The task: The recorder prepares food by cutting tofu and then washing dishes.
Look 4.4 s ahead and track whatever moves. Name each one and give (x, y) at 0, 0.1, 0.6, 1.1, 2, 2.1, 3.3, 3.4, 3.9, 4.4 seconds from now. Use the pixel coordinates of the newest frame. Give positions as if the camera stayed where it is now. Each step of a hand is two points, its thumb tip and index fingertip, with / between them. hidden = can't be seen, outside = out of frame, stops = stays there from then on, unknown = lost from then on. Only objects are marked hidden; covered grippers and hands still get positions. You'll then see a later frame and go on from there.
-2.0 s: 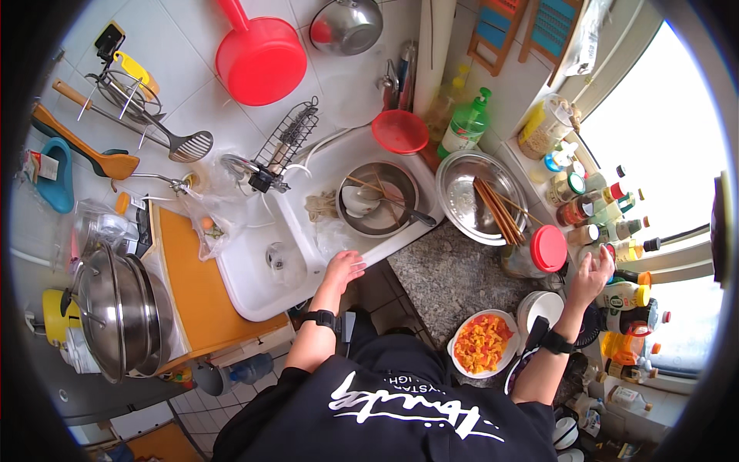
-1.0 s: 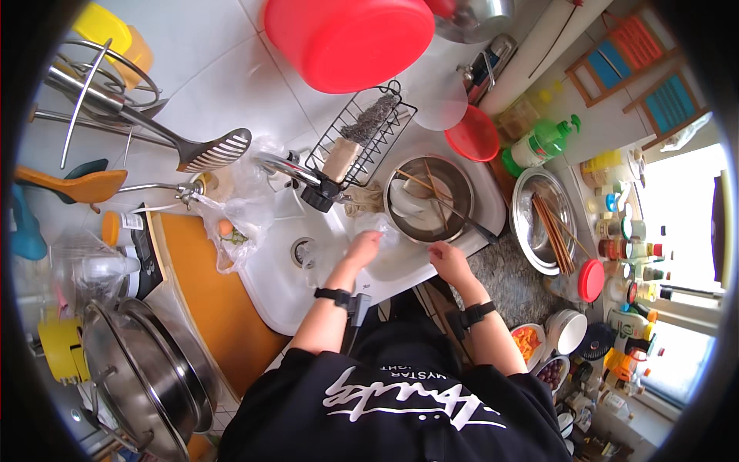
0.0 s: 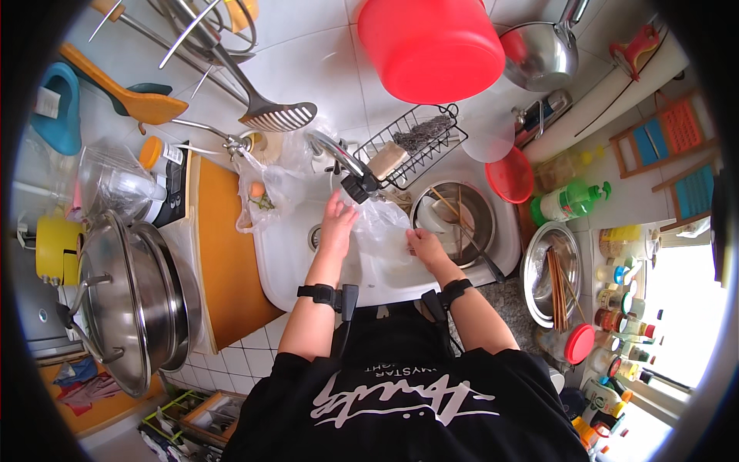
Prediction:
clear plastic bag: (379, 228) (383, 233) (390, 228) (379, 227) (310, 237) (324, 254) (318, 251) stops
steel ladle with dark handle: (472, 244) (472, 244) (472, 244) (472, 244) (472, 244) (472, 244) (472, 244) (472, 244) (441, 241) (443, 245)
round steel pot: (453, 224) (453, 224) (453, 224) (453, 224) (453, 224) (453, 224) (415, 232) stops
left hand: (349, 208)/(340, 192) (359, 217)/(342, 200) (374, 232)/(360, 224) (333, 216)/(323, 222) (290, 259)/(285, 247) (291, 267)/(292, 256) (344, 233)/(347, 228) (346, 232)/(348, 226) (321, 178)/(323, 172) (335, 174)/(344, 169)
right hand: (403, 233)/(404, 240) (407, 227)/(406, 235) (414, 224)/(416, 225) (424, 206)/(430, 214) (375, 256)/(372, 245) (405, 251)/(405, 242) (368, 255)/(366, 251) (366, 254)/(364, 249) (449, 251)/(449, 245) (455, 265)/(456, 262)

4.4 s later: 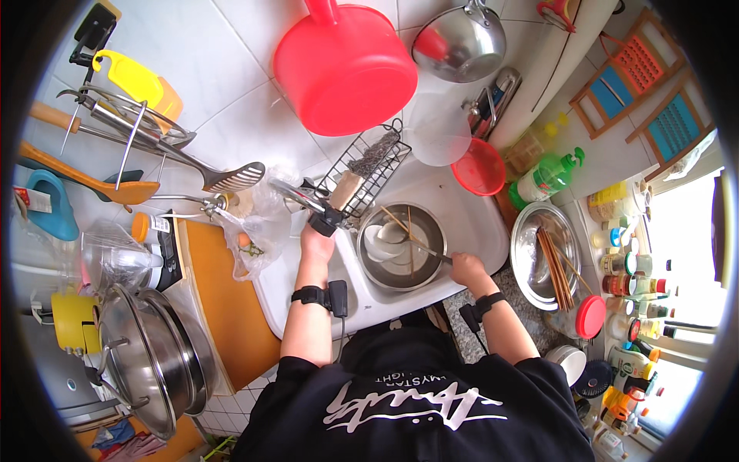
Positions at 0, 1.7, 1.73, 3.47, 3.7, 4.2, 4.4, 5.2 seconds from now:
steel ladle with dark handle: (432, 252) (387, 268) (389, 266) (383, 268) (362, 270) (354, 273) (355, 281) (350, 275)
blue dishcloth: hidden hidden hidden (565, 378) (490, 296) (372, 234) (374, 238) (394, 219)
left hand: (315, 208)/(322, 201) (372, 244)/(378, 255) (372, 241)/(378, 251) (370, 276)/(370, 275) (356, 284)/(354, 286) (349, 302)/(347, 309) (352, 313)/(353, 315) (339, 315)/(341, 311)
right hand: (452, 267)/(452, 264) (370, 282)/(377, 277) (373, 283)/(380, 278) (566, 388)/(572, 385) (509, 297)/(523, 295) (378, 240)/(380, 222) (368, 257)/(361, 241) (391, 222)/(389, 212)

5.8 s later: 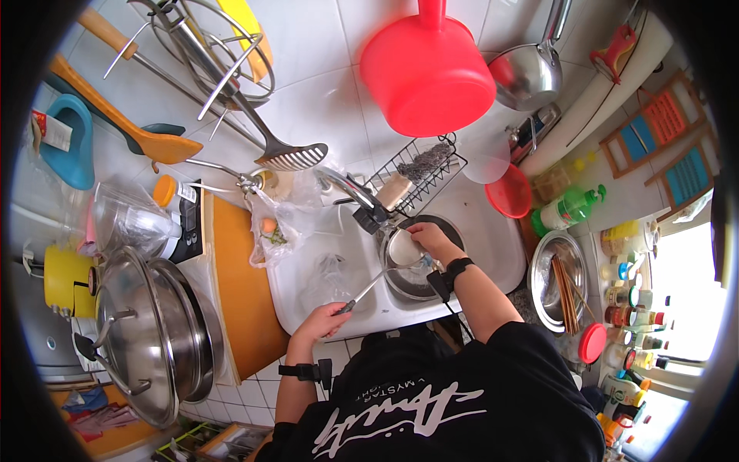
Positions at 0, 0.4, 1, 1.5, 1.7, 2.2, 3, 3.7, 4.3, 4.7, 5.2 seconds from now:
steel ladle with dark handle: (376, 280) (372, 281) (370, 279) (370, 275) (370, 273) (367, 274) (365, 279) (368, 281) (364, 277) (361, 269) (379, 269)
blue dishcloth: (430, 260) (427, 259) (427, 259) (428, 237) (429, 237) (426, 237) (425, 236) (417, 245) (412, 251) (418, 251) (385, 258)
left hand: (347, 316)/(350, 313) (343, 317)/(341, 319) (340, 315)/(339, 318) (347, 308)/(347, 307) (347, 308)/(348, 307) (346, 310)/(347, 310) (340, 313)/(340, 315) (341, 310)/(334, 309) (340, 304)/(347, 314) (345, 300)/(350, 305) (374, 286)/(374, 286)
right hand: (406, 233)/(403, 232) (396, 232)/(397, 234) (393, 231)/(396, 231) (392, 259)/(404, 226) (399, 251)/(410, 237) (409, 240)/(403, 238) (408, 240)/(403, 243) (417, 248)/(417, 236) (423, 253)/(423, 241) (420, 250)/(423, 243) (389, 272)/(387, 264)

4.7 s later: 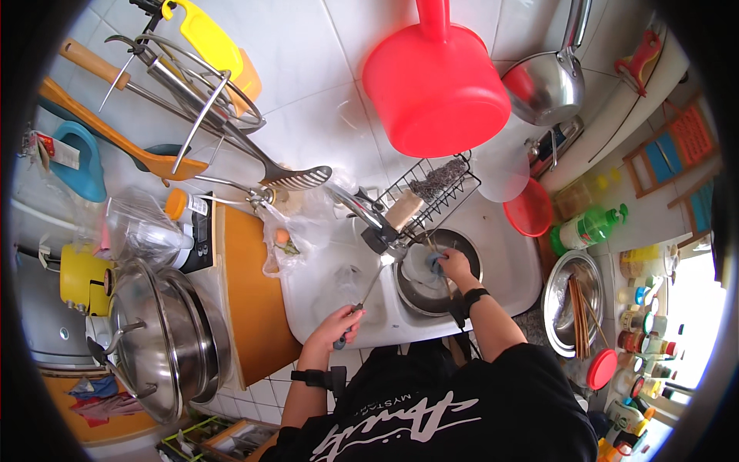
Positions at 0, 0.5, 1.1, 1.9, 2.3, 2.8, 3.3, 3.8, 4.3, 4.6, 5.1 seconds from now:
steel ladle with dark handle: (374, 281) (392, 282) (390, 279) (391, 297) (382, 289) (385, 289) (386, 290) (393, 298) (384, 297) (385, 298) (390, 301)
blue dishcloth: (435, 262) (398, 272) (404, 250) (407, 253) (430, 272) (430, 258) (432, 244) (432, 247) stops
left hand: (357, 312)/(361, 316) (386, 299)/(387, 299) (379, 306)/(380, 305) (370, 331)/(373, 327) (359, 332)/(364, 327) (362, 328)/(367, 326) (367, 284)/(370, 279) (343, 217)/(361, 217) (370, 308)/(362, 314) stops
right hand: (437, 262)/(441, 255) (402, 286)/(400, 279) (408, 262)/(405, 257) (409, 266)/(406, 258) (432, 254)/(432, 250) (427, 253)/(424, 249) (431, 253)/(428, 253) (432, 258)/(427, 260) (426, 266)/(420, 262) (425, 264)/(420, 264) (430, 264)/(425, 267)

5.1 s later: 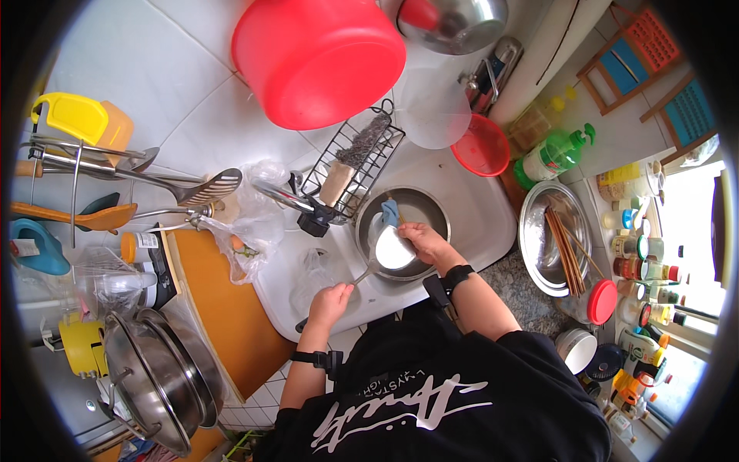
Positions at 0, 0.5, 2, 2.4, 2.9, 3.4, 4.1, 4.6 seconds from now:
steel ladle with dark handle: (364, 275) (368, 278) (359, 256) (356, 255) (358, 260) (345, 270) (350, 270) (357, 268)
blue dishcloth: (390, 213) (390, 214) (390, 207) (390, 207) (390, 207) (391, 223) (409, 224) (414, 231)
left hand: (349, 286)/(339, 294) (351, 289)/(341, 296) (348, 270)/(345, 281) (346, 269)/(341, 281) (346, 274)/(340, 284) (334, 286)/(328, 296) (338, 289)/(333, 298) (346, 280)/(339, 291)
right hand: (395, 228)/(391, 232) (390, 232)/(388, 235) (394, 220)/(389, 217) (396, 222)/(391, 219) (398, 223)/(393, 225) (400, 230)/(404, 218) (417, 228)/(419, 216) (419, 235)/(415, 224)

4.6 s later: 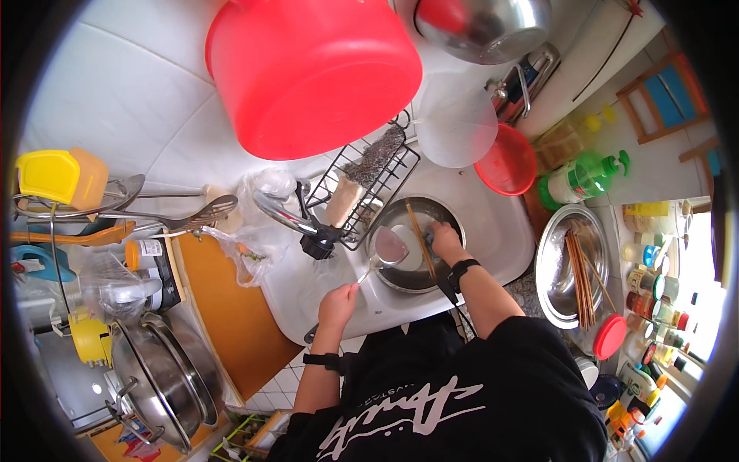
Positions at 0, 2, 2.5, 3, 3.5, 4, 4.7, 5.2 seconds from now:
steel ladle with dark handle: (367, 273) (373, 260) (382, 258) (380, 260) (379, 269) (379, 267) (379, 265) (380, 256)
blue dishcloth: (428, 236) (418, 238) (416, 228) (419, 232) (415, 227) (424, 237) (429, 240) (422, 235)
left hand: (354, 285)/(347, 294) (364, 265)/(357, 274) (369, 265)/(359, 274) (369, 268)/(360, 276) (365, 274)/(355, 282) (364, 273)/(354, 281) (366, 271)/(356, 280) (369, 264)/(363, 273)
right hand: (433, 241)/(430, 229) (422, 242)/(421, 233) (406, 230)/(410, 224) (409, 234)/(418, 223) (407, 227)/(410, 217) (411, 229)/(408, 221) (416, 230)/(417, 224) (423, 224)/(426, 221)

